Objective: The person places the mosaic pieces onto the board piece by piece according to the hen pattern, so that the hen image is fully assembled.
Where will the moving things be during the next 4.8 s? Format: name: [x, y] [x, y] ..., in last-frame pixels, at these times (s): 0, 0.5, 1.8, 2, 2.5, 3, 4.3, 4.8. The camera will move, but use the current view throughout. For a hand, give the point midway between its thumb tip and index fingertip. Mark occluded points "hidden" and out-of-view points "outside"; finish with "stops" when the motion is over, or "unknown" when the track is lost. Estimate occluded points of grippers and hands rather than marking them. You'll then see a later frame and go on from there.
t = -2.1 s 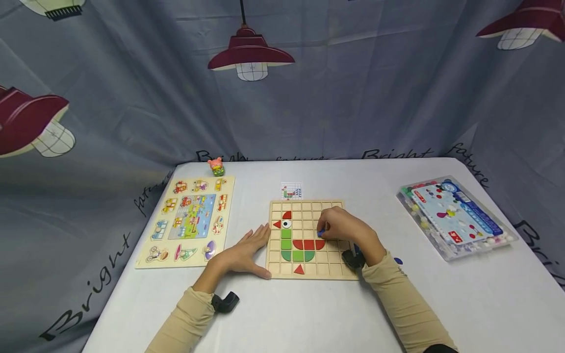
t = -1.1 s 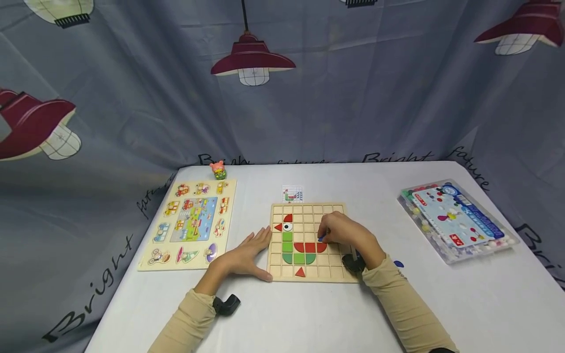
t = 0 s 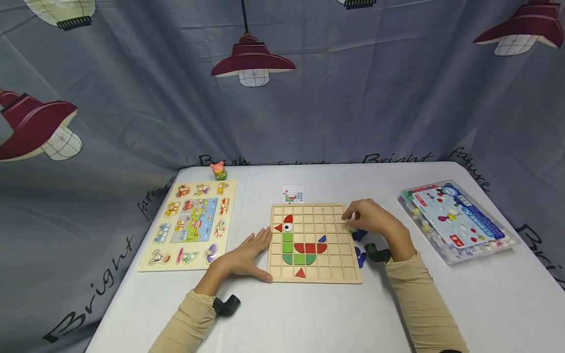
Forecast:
blue semicircle mosaic piece: [363, 232] [362, 232] [361, 221] [354, 216] [336, 222] [331, 228] stops
right hand: [352, 224] [369, 234] [366, 224] [359, 219] [340, 226] [337, 232] [360, 228] [366, 240]

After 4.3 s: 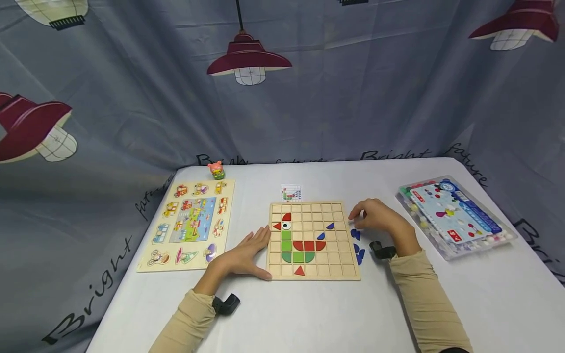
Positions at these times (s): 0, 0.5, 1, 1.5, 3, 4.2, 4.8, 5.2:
blue semicircle mosaic piece: [358, 235] [358, 233] [363, 227] [364, 226] [330, 236] stops
right hand: [358, 225] [365, 237] [368, 231] [368, 230] [336, 239] [343, 236] [361, 236] [361, 231]

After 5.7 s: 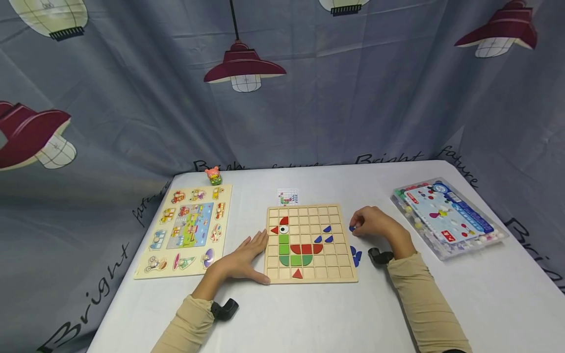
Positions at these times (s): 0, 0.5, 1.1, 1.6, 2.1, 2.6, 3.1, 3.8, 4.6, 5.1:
blue semicircle mosaic piece: [352, 227] [354, 227] [354, 229] [352, 227] [335, 237] [330, 248] stops
right hand: [359, 232] [360, 232] [360, 232] [358, 231] [343, 240] [337, 251] [335, 252] [337, 254] [338, 252] [350, 248]

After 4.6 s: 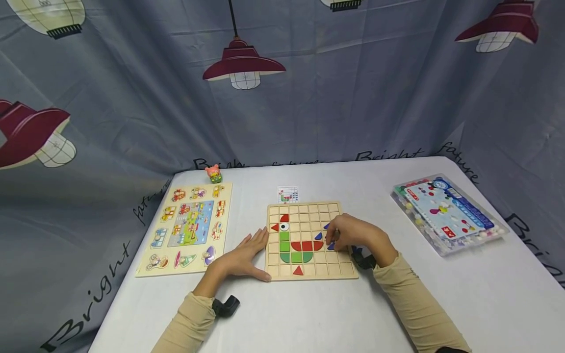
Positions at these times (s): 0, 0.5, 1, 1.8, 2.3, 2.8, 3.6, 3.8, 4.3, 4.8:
blue semicircle mosaic piece: hidden hidden [393, 257] [393, 258] [391, 254] [388, 248] [388, 249] [388, 249] [371, 242] [344, 227]
right hand: [338, 249] [351, 245] [382, 252] [402, 262] [404, 265] [393, 252] [395, 254] [395, 254] [377, 243] [351, 231]

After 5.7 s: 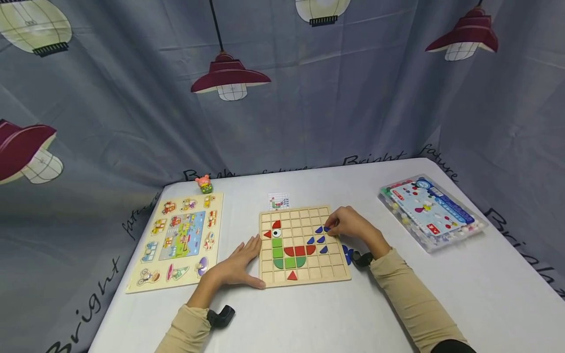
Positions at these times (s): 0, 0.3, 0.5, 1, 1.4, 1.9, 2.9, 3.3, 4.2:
blue semicircle mosaic piece: [351, 252] [351, 252] [351, 252] [351, 252] [354, 253] [356, 244] [353, 240] [344, 234] [329, 237]
right hand: [333, 233] [334, 232] [339, 234] [358, 248] [363, 253] [362, 248] [360, 244] [349, 236] [335, 241]

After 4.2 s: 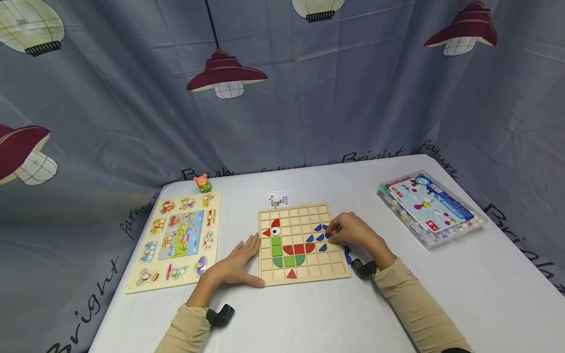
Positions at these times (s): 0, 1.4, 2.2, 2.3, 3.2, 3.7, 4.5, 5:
blue semicircle mosaic piece: [347, 250] [348, 250] [351, 241] [350, 242] [341, 236] [331, 245] stops
right hand: [334, 239] [353, 251] [359, 244] [358, 244] [347, 240] [339, 249] stops

